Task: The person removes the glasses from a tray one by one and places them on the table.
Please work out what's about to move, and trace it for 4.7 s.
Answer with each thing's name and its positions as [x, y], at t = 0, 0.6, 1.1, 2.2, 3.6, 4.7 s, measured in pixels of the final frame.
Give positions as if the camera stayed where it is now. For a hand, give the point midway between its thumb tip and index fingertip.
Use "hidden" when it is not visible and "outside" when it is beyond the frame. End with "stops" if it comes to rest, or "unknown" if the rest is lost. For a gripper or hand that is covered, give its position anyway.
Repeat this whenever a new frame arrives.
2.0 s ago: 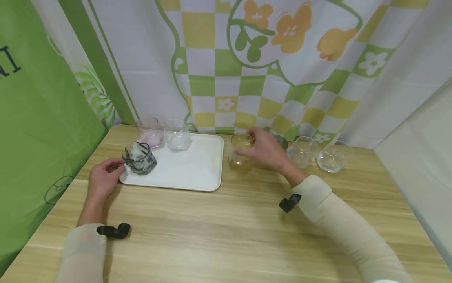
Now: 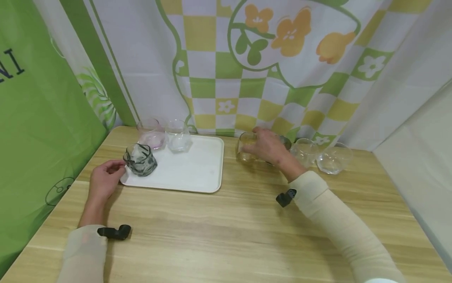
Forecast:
right hand: [251, 139] [247, 136] [221, 144] [162, 155] [142, 152] [144, 156]

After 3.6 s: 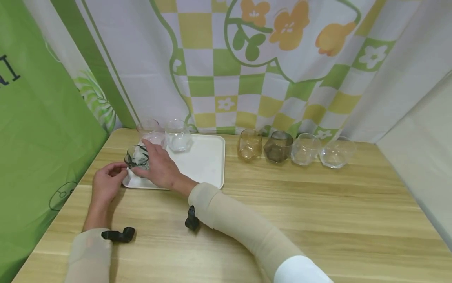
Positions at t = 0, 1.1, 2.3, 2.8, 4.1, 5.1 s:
dark green faceted glass: [139, 160] [139, 162] [171, 162] [196, 160] [284, 171] [333, 172]
right hand: [143, 154] [145, 158] [176, 159] [200, 158] [289, 168] [339, 168]

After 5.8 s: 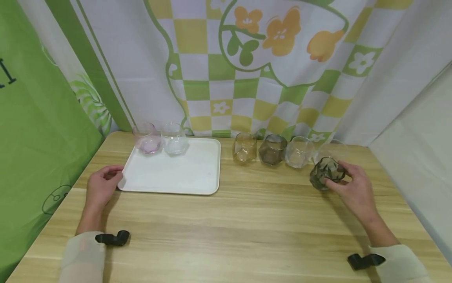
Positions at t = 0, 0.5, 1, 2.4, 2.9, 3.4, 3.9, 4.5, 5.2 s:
right hand: [333, 171] [333, 171] [334, 168] [264, 159] [237, 157] [213, 151] [198, 144] [181, 134] [177, 133]

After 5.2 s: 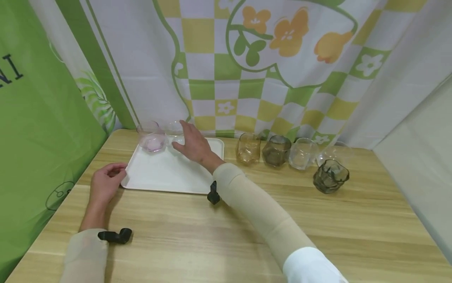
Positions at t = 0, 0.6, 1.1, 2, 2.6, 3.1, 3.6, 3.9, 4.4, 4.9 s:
clear gold-rimmed glass: [176, 136] [176, 136] [176, 136] [178, 138] [182, 147] [194, 156] [219, 168] [237, 170] [266, 174] [289, 175]
right hand: [181, 132] [178, 132] [179, 133] [181, 137] [186, 144] [198, 154] [222, 165] [240, 167] [270, 171] [291, 170]

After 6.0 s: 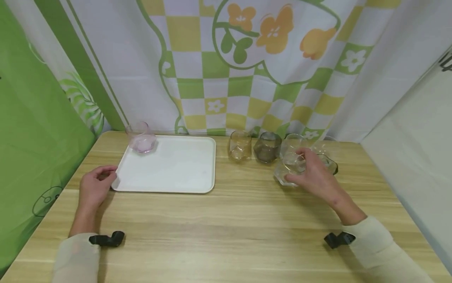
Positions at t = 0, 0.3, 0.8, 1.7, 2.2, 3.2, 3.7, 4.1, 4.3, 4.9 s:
right hand: [293, 163] [293, 163] [294, 163] [291, 154] [266, 153] [214, 156] [194, 148] [177, 142] [171, 141] [158, 135]

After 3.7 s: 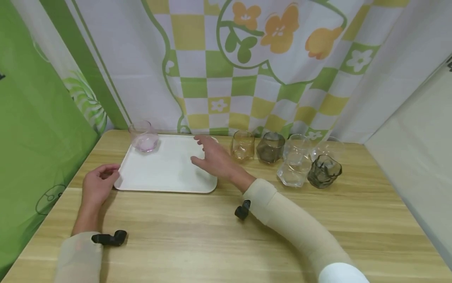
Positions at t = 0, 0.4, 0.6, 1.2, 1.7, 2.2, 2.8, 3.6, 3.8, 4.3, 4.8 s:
pink glass: [145, 137] [145, 137] [145, 137] [145, 137] [145, 137] [145, 137] [145, 137] [145, 141] [145, 142] [147, 144] [153, 146]
right hand: [197, 147] [180, 141] [173, 141] [161, 134] [155, 129] [148, 128] [146, 129] [149, 134] [149, 136] [151, 138] [157, 142]

